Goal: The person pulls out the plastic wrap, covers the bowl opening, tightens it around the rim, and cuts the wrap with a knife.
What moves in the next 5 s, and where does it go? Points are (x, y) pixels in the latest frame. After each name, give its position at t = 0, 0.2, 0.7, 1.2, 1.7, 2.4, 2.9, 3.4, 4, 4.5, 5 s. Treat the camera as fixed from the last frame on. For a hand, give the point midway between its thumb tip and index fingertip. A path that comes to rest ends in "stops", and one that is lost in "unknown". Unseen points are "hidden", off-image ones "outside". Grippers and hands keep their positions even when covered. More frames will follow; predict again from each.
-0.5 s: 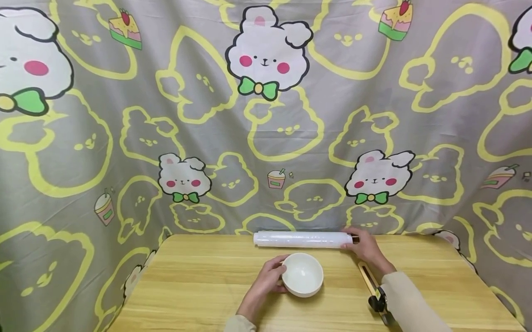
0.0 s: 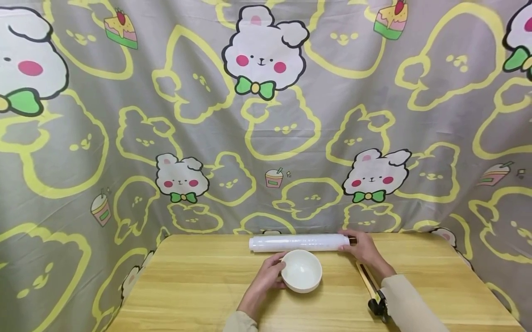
left hand: (289, 260) (289, 258) (278, 243) (279, 242) (280, 242) (286, 242) (291, 242) (291, 241) (290, 241) (276, 242) (276, 242)
right hand: (341, 242) (341, 243) (341, 243) (330, 232) (302, 237) (300, 240) (300, 239) (301, 238) (310, 240) (310, 240) (320, 241)

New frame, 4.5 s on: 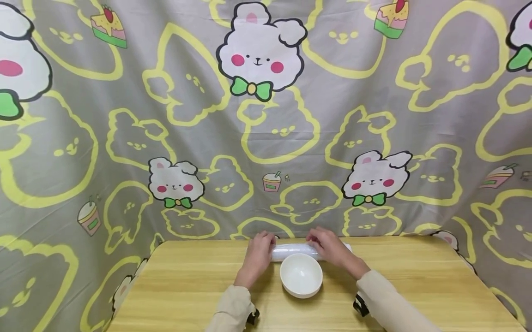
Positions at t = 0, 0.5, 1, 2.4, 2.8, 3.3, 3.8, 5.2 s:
left hand: (274, 247) (274, 247) (265, 247) (258, 243) (262, 249) (261, 247) (255, 236) (262, 243)
right hand: (310, 245) (320, 246) (322, 247) (336, 241) (336, 240) stops

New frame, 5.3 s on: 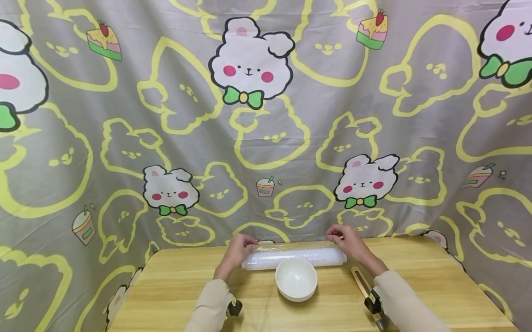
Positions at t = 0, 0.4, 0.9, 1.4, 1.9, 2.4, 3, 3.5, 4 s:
left hand: (256, 247) (257, 246) (255, 240) (252, 235) (251, 229) (249, 225) (247, 219) (246, 214) (246, 209)
right hand: (329, 239) (330, 239) (328, 233) (327, 228) (327, 223) (327, 216) (327, 208) (328, 203) (330, 199)

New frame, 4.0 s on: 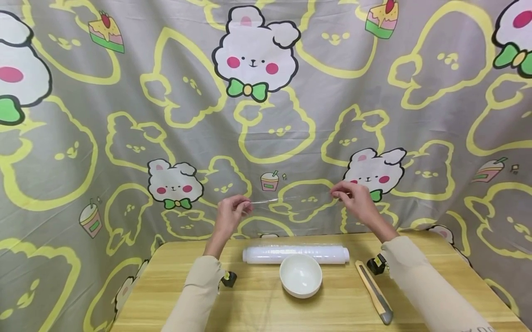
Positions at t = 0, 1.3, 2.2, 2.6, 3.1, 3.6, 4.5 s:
left hand: (250, 204) (246, 233) (246, 279) (248, 292) (252, 309) (255, 313) (262, 300)
right hand: (335, 193) (346, 229) (351, 283) (356, 302) (354, 321) (352, 323) (338, 301)

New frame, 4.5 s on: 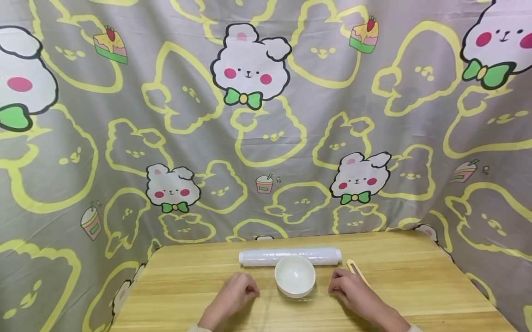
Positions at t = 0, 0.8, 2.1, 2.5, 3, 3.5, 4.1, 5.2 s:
left hand: (259, 298) (268, 280) (280, 274) (278, 276) (279, 275) (279, 276) (281, 275) (287, 284)
right hand: (331, 296) (317, 283) (314, 278) (314, 279) (316, 277) (314, 277) (319, 274) (317, 249)

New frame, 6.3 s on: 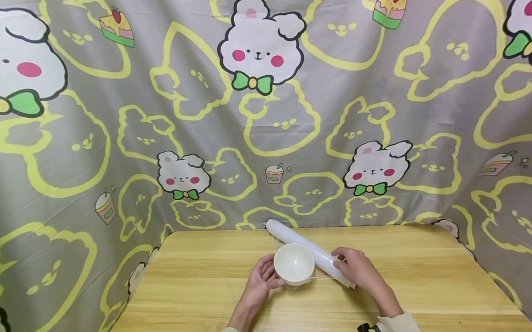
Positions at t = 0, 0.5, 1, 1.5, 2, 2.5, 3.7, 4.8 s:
roll of plastic wrap: (308, 247) (312, 256) (315, 265) (317, 270) (316, 271) (316, 269) (321, 267) (327, 264)
right hand: (335, 261) (334, 275) (331, 280) (319, 286) (323, 269) (319, 268) (322, 264) (328, 256)

